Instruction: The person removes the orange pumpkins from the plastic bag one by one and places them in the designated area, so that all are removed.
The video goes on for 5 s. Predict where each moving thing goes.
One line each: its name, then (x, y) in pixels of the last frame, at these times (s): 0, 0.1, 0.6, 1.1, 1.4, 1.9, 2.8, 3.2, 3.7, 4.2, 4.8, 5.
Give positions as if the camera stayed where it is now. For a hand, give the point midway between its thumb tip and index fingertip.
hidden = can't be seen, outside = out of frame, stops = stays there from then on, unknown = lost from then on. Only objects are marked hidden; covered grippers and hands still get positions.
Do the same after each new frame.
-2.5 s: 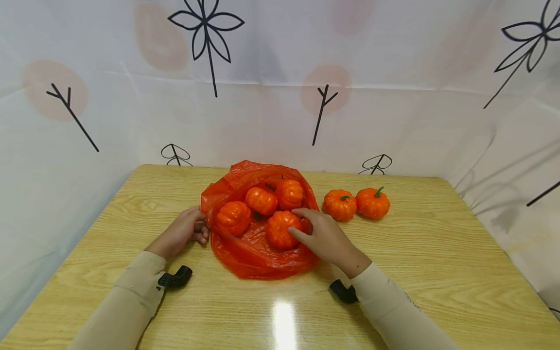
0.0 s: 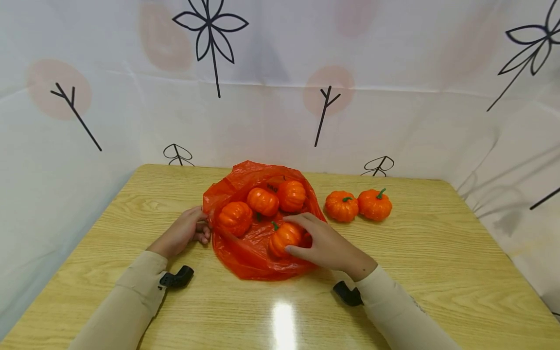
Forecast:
small orange pumpkin: (286, 240) (286, 240) (285, 241) (284, 242) (287, 240) (299, 238) (313, 235) (324, 222) (341, 207) (355, 199) (373, 190) (380, 188)
right hand: (292, 235) (292, 235) (291, 237) (292, 235) (296, 233) (309, 237) (327, 239) (338, 228) (356, 212) (370, 202) (388, 193) (395, 190)

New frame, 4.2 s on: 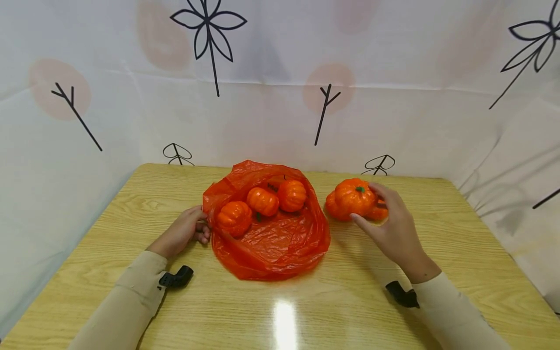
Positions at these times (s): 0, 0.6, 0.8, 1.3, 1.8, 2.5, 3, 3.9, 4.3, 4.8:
small orange pumpkin: (355, 198) (374, 189) (381, 187) (392, 185) (402, 186) (410, 190) (411, 193) (409, 201) stops
right hand: (371, 202) (389, 192) (396, 189) (407, 186) (417, 186) (424, 188) (425, 192) (423, 200) stops

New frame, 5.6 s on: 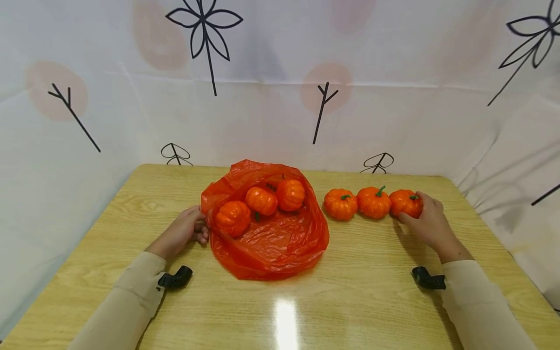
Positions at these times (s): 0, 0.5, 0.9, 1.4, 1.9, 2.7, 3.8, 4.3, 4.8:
right hand: (419, 202) (424, 190) (407, 191) (367, 195) (333, 196) (307, 192) (302, 190) (301, 191) (299, 193)

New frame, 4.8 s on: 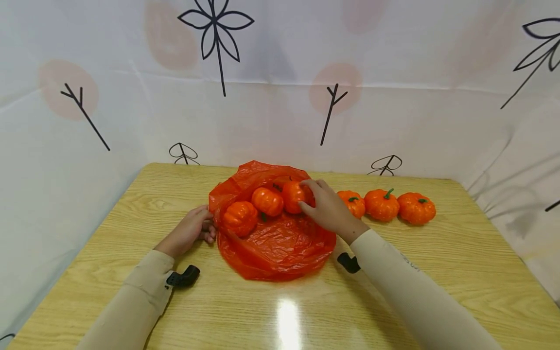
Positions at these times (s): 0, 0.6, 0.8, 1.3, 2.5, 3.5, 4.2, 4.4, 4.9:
small orange pumpkin: (297, 197) (297, 199) (297, 200) (299, 201) (305, 203) (329, 214) (347, 221) (349, 223) (351, 226)
right hand: (306, 194) (307, 197) (307, 198) (309, 199) (320, 206) (344, 220) (361, 228) (363, 230) (364, 233)

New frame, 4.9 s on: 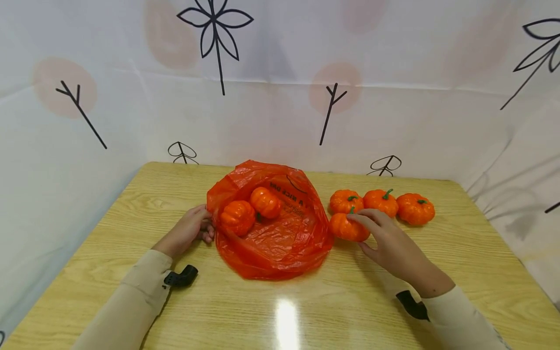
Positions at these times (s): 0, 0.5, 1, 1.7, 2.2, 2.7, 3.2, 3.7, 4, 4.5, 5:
right hand: (362, 233) (368, 233) (365, 235) (369, 237) (370, 229) (352, 230) (321, 229) (297, 217) (286, 211) (275, 207) (268, 206)

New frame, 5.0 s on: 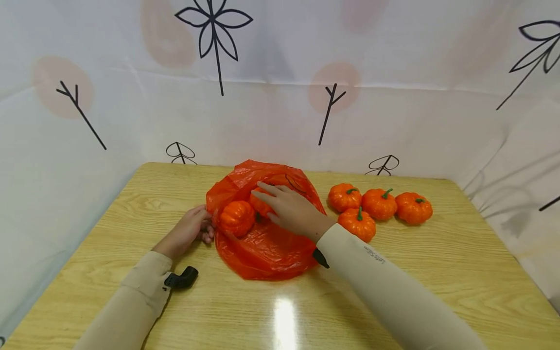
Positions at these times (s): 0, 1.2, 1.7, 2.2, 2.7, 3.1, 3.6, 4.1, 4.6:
small orange pumpkin: (265, 202) (273, 201) (282, 203) (285, 203) (291, 206) (299, 208) (307, 211) (320, 210) (334, 210)
right hand: (268, 206) (279, 202) (284, 203) (291, 204) (297, 208) (304, 211) (314, 213) (329, 213) (343, 213)

